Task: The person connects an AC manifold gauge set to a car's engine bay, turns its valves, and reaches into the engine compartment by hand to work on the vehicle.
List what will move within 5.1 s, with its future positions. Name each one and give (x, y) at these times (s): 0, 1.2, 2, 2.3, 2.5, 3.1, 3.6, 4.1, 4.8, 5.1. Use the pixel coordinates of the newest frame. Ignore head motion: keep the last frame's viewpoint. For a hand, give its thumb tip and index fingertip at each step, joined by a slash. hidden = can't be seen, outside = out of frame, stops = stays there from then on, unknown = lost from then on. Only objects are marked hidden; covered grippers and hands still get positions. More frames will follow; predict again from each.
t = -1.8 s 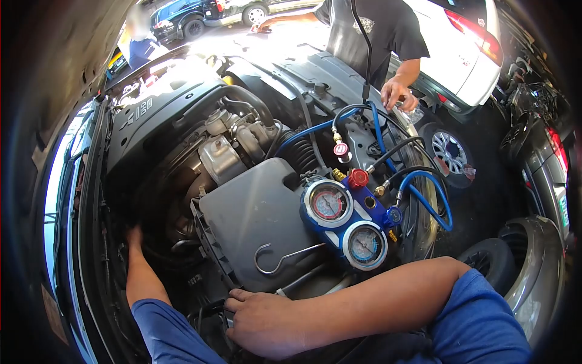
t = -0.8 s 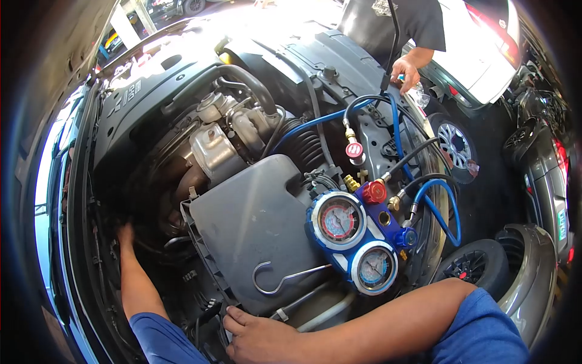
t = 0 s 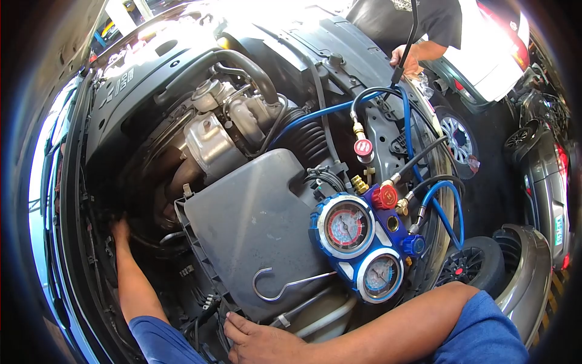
left hand: (124, 211)/(115, 211) (124, 209)/(117, 211) (126, 214)/(123, 210) (127, 214)/(124, 207) (127, 213)/(123, 206) (124, 211)/(119, 204) (127, 214)/(129, 213) (125, 214)/(127, 213) (126, 213)/(127, 212) (124, 207)/(119, 211)

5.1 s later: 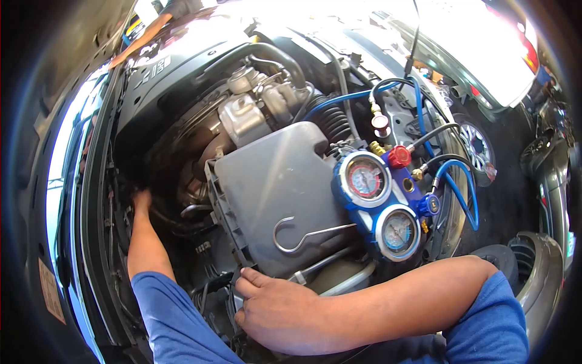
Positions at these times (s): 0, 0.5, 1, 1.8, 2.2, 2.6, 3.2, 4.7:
right hand: (261, 330)/(259, 317) (259, 329)/(259, 319) (263, 333)/(259, 320) (260, 330)/(259, 319) (260, 329)/(250, 314) (259, 331)/(243, 312) (262, 327)/(246, 311) (261, 331)/(254, 313)

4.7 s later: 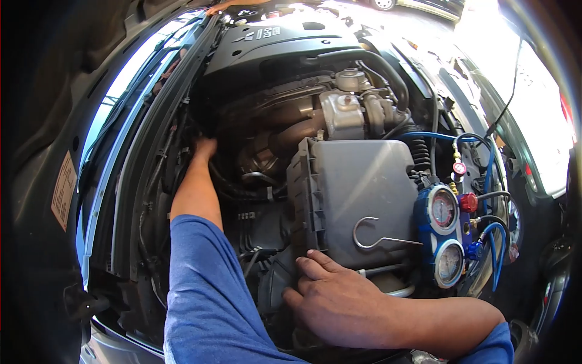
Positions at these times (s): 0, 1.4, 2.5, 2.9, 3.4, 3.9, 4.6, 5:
left hand: (211, 139)/(210, 137) (206, 134)/(200, 136) (207, 135)/(202, 132) (211, 142)/(211, 142) (211, 140)/(206, 140) (210, 142)/(210, 141) (208, 136)/(197, 132) (208, 139)/(197, 136)
right hand: (305, 315)/(303, 296) (296, 314)/(297, 303) (302, 315)/(302, 300) (306, 311)/(305, 296) (306, 311)/(303, 293) (306, 313)/(303, 296) (304, 321)/(300, 297) (325, 329)/(317, 312)

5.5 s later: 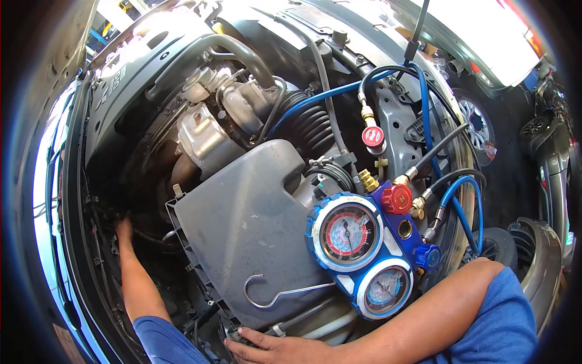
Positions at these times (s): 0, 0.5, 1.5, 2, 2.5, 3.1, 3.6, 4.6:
left hand: (127, 209)/(122, 210) (128, 208)/(121, 207) (183, 226)/(180, 225) stops

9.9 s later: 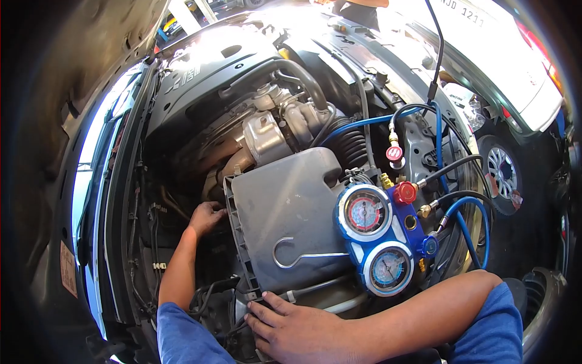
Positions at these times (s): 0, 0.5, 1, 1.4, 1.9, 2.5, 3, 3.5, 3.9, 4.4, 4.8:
left hand: (226, 212)/(221, 210) (225, 211)/(221, 209) (222, 212)/(220, 210) (223, 211)/(220, 209) (224, 211)/(220, 209) (179, 192)/(168, 187) (178, 183)/(171, 184) (176, 186)/(165, 181) stops

